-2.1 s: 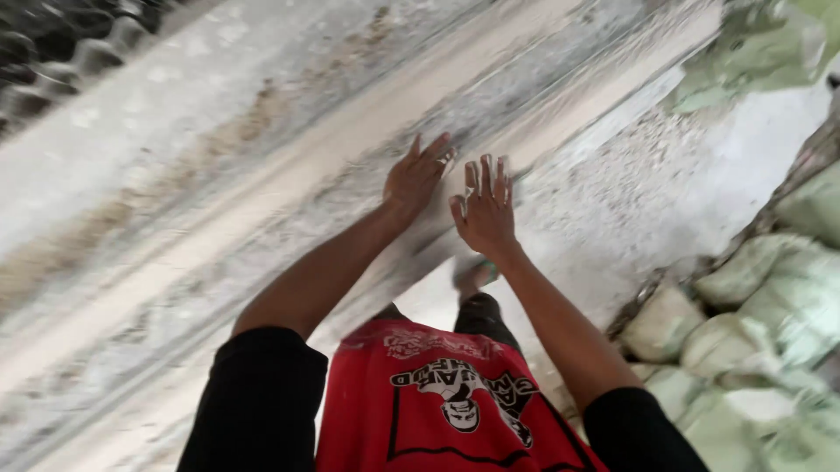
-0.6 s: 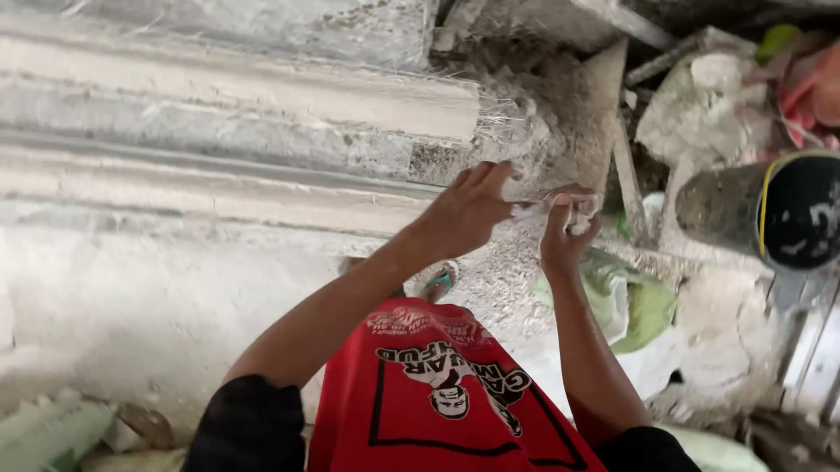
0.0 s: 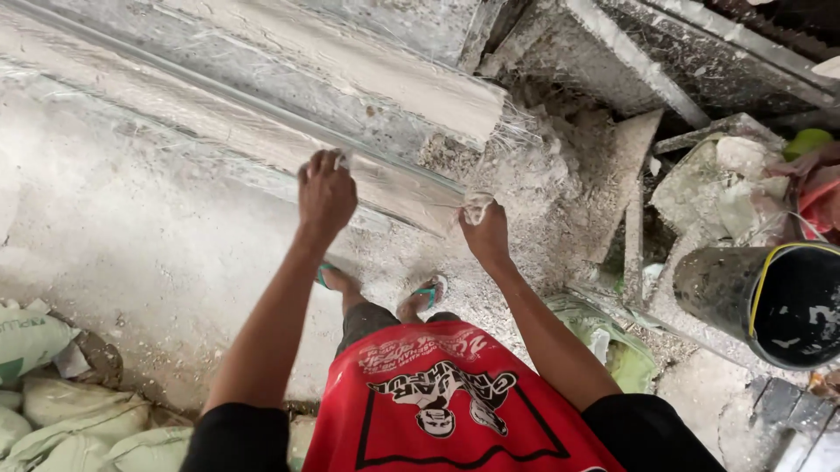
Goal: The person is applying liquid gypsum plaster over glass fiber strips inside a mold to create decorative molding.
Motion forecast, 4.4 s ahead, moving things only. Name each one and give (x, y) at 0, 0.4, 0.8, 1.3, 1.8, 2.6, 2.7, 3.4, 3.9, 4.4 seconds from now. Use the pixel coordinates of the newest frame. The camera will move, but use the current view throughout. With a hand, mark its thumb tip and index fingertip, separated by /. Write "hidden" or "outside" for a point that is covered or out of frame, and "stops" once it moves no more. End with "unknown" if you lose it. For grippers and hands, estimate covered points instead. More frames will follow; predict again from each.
left hand: (347, 177)/(343, 168) (460, 240)/(456, 218) (484, 214)/(480, 211) (467, 202)/(459, 205) (412, 179)/(414, 200) (461, 211)/(448, 175) (440, 206)/(420, 176) (472, 243)/(471, 232) (433, 224)/(433, 225) (359, 193)/(354, 191)
right hand: (460, 212)/(467, 209) (482, 202)/(477, 201) (521, 199)/(526, 202) (555, 178)/(563, 169) (491, 207)/(489, 183) (498, 191)/(495, 173) (483, 206)/(487, 191) (488, 202)/(487, 185) (480, 213)/(486, 188) (358, 159)/(334, 129)

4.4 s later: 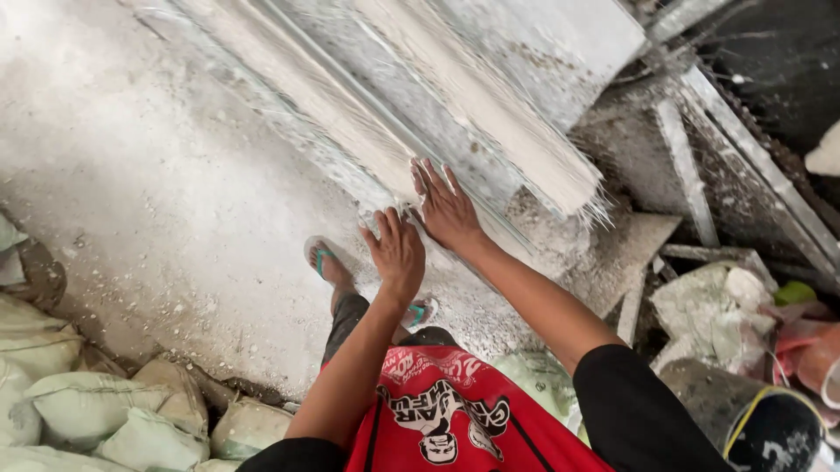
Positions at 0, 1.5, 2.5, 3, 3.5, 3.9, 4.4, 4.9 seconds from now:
left hand: (409, 231)/(403, 225) outside outside unknown
right hand: (423, 201)/(416, 167) outside outside outside outside outside outside (287, 32)/(322, 9)

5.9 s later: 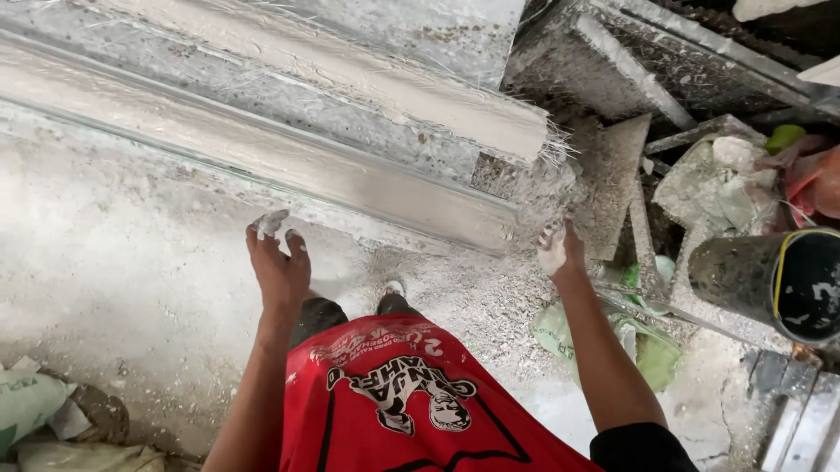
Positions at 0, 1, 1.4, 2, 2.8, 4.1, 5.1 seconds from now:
left hand: (289, 237)/(285, 213) (200, 281)/(172, 264) (43, 297)/outside outside outside outside outside
right hand: (565, 218)/(554, 224) (346, 199)/(334, 154) (147, 149)/(115, 89) outside outside outside outside

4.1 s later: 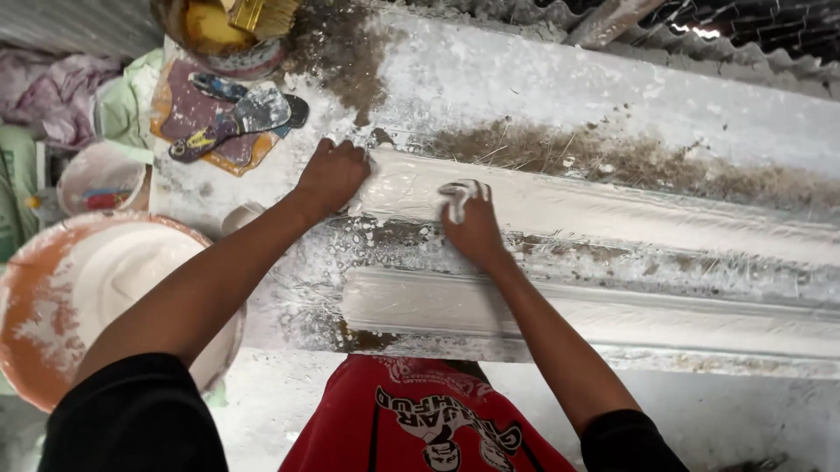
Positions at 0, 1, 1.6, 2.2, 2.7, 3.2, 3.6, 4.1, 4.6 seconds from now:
left hand: (350, 178)/(357, 175) (511, 182)/(543, 178) (643, 201)/(665, 198) (815, 224)/(820, 223) outside outside (800, 268)/(801, 252) (799, 234)/(830, 236) outside
right hand: (445, 205)/(442, 199) (551, 233)/(571, 229) (667, 264)/(689, 253) outside outside outside outside outside outside

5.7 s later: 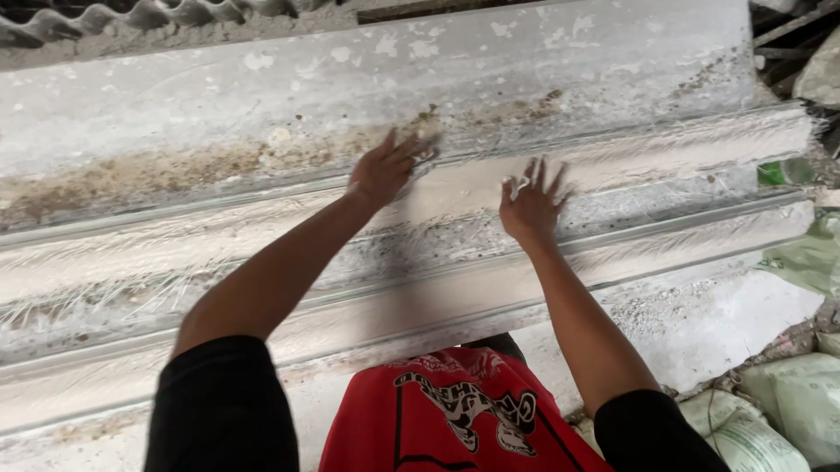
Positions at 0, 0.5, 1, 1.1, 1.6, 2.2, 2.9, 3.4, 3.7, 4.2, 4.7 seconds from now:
left hand: (387, 184)/(407, 173) (483, 169)/(500, 158) (566, 184)/(567, 175) (532, 198)/(532, 194) (353, 221)/(360, 204) (337, 212)/(388, 201) (552, 185)/(550, 160) (365, 219)/(396, 199) (420, 183)/(474, 182) (525, 193)/(535, 174) (497, 202)/(523, 194)
right hand: (506, 182)/(532, 160) (560, 177)/(582, 150) (583, 171)/(578, 154) (570, 174)/(569, 162) (460, 222)/(460, 183) (541, 217)/(540, 182) (588, 172)/(597, 149) (533, 211)/(538, 177) (542, 201)/(548, 166) (588, 183)/(593, 157) (645, 207)/(660, 180)

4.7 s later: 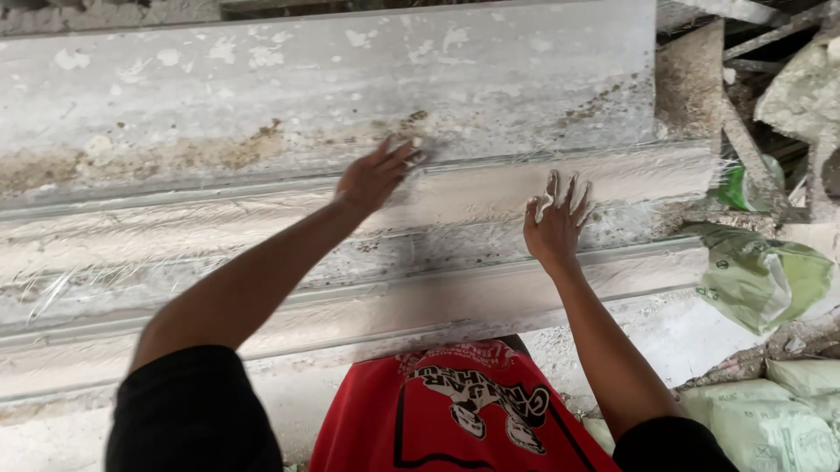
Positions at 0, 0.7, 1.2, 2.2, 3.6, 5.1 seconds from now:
left hand: (370, 178)/(405, 173) (566, 169)/(606, 157) (665, 234)/(656, 202) (599, 225)/(583, 216) (639, 244)/(620, 243) (91, 249)/(85, 248)
right hand: (532, 201)/(553, 173) (645, 197)/(667, 172) (656, 170)/(648, 158) (643, 202)/(633, 191) (649, 219)/(625, 186) (61, 236)/outside

